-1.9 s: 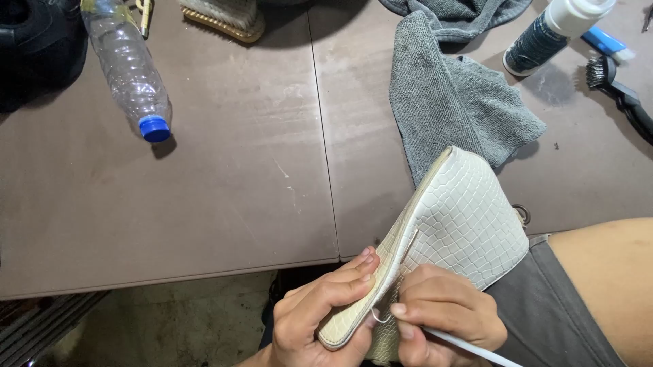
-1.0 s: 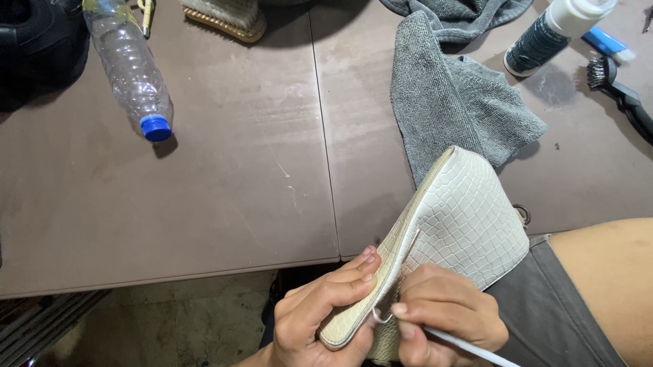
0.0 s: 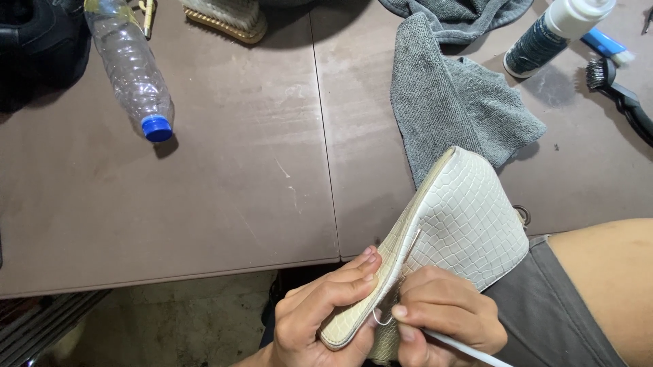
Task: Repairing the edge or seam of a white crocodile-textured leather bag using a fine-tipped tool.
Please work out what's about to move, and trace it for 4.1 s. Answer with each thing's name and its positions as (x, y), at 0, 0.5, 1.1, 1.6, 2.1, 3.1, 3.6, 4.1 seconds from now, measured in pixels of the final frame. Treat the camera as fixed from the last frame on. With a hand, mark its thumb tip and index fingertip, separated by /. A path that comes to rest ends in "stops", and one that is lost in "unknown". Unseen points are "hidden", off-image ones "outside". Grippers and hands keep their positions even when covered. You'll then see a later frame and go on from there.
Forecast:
white crocodile-textured leather bag: (442, 243) (441, 242) (414, 230) stops
white-handled hook pick tool: (445, 339) (444, 333) (467, 273) stops
left hand: (375, 307)/(371, 280) (377, 306)/(371, 279) outside outside (44, 206)/outside (242, 220)/(228, 205) (242, 220)/(228, 206) (319, 349)/(310, 253)
right hand: (399, 317)/(397, 310) (400, 314)/(397, 303) (430, 254)/(426, 243) (426, 260)/(424, 250) (425, 258)/(421, 247) (430, 260)/(423, 247) (429, 258)/(423, 246) (430, 259)/(434, 260)

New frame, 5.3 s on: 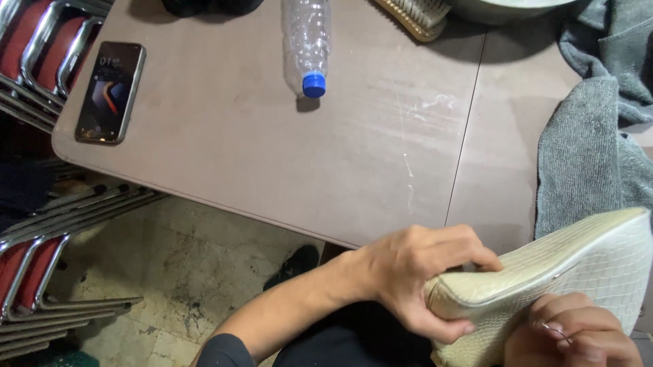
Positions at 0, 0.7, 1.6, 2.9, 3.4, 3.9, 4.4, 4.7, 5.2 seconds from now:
white crocodile-textured leather bag: (546, 277) (537, 277) (535, 285) (535, 278) stops
white-handled hook pick tool: (567, 339) (569, 346) outside (518, 365) (524, 366) (527, 366) outside stops
left hand: (471, 323)/(496, 269) (460, 321)/(476, 273) (465, 317)/(483, 273) (467, 329)/(477, 276) (474, 326)/(477, 277) stops
right hand: (599, 350)/(570, 349) (592, 361)/(550, 351) (549, 350)/(504, 336) (480, 333)/(491, 328) (483, 334)/(490, 327) (484, 329)/(490, 326) (485, 331)/(490, 327) (490, 329)/(495, 325) (487, 329)/(489, 324)

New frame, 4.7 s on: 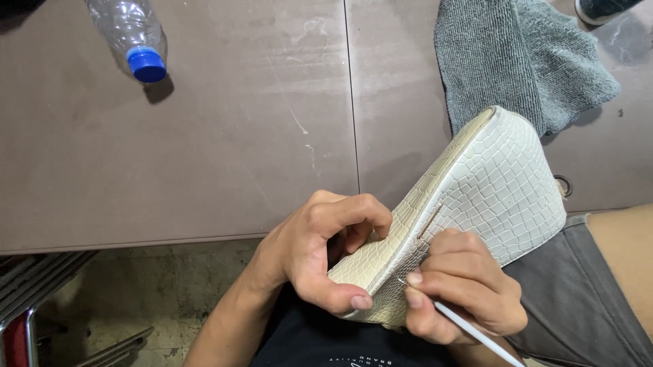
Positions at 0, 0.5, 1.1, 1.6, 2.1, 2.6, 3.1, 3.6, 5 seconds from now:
right hand: (409, 285)/(416, 277) (407, 287)/(411, 278) (408, 284)/(413, 280) (403, 287)/(408, 280) (404, 287)/(409, 279) (405, 288)/(409, 278) (403, 287)/(407, 280) (401, 290)/(408, 283) (395, 297)/(395, 290)

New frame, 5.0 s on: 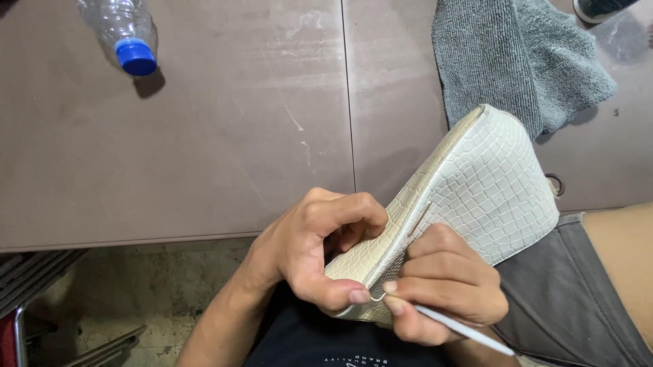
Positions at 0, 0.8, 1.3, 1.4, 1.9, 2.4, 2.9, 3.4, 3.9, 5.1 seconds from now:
white crocodile-textured leather bag: (447, 205) (447, 204) (449, 206) (448, 205) (445, 196) (448, 196) (440, 192) stops
white-handled hook pick tool: (441, 319) (451, 310) (452, 312) (445, 312) (458, 299) (434, 308) stops
left hand: (367, 297)/(369, 240) (363, 278)/(372, 236) (371, 249)/(370, 236) (372, 245)/(371, 237) (371, 239)/(371, 232) (358, 260)/(358, 236) (355, 256)/(356, 233) (357, 259)/(355, 237) stops
right hand: (388, 294)/(388, 286) (403, 276)/(410, 272) (399, 282)/(408, 279) (392, 283)/(400, 276) (408, 267)/(413, 260) (388, 283)/(394, 274) stops

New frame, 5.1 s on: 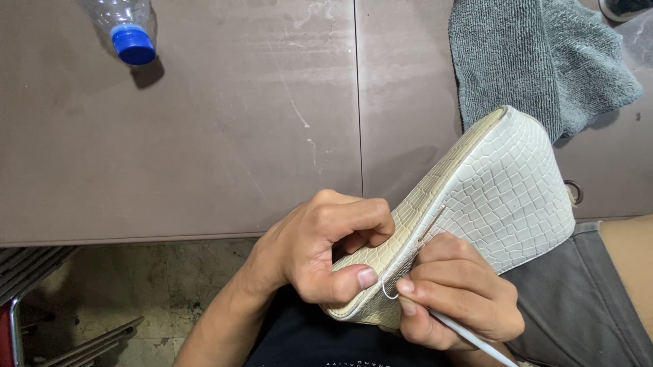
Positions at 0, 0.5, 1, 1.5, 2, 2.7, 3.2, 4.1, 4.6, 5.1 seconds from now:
white-handled hook pick tool: (450, 323) (450, 324) (456, 328) (467, 324) (466, 321) (465, 317) (465, 316) (465, 317) (464, 317) (440, 326)
left hand: (369, 274)/(367, 248) (370, 274)/(367, 249) (367, 293)/(368, 248) (364, 286)/(368, 242) (364, 287)/(367, 241) (362, 289)/(368, 242) stops
right hand: (403, 297)/(405, 283) (401, 299)/(403, 285) (408, 302)/(406, 292) (411, 288)/(415, 280) (399, 276)/(405, 279) (397, 272)/(403, 275) (398, 273)/(405, 277) (397, 273)/(404, 275) (394, 274)/(404, 276) (384, 289)/(398, 284)

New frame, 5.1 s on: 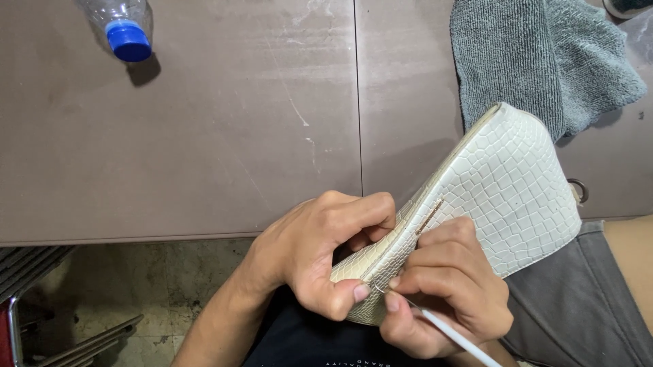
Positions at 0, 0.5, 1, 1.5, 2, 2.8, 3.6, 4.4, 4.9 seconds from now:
right hand: (385, 289)/(399, 284) (384, 294)/(396, 287) (406, 295)/(411, 287) (399, 291)/(406, 285) stops

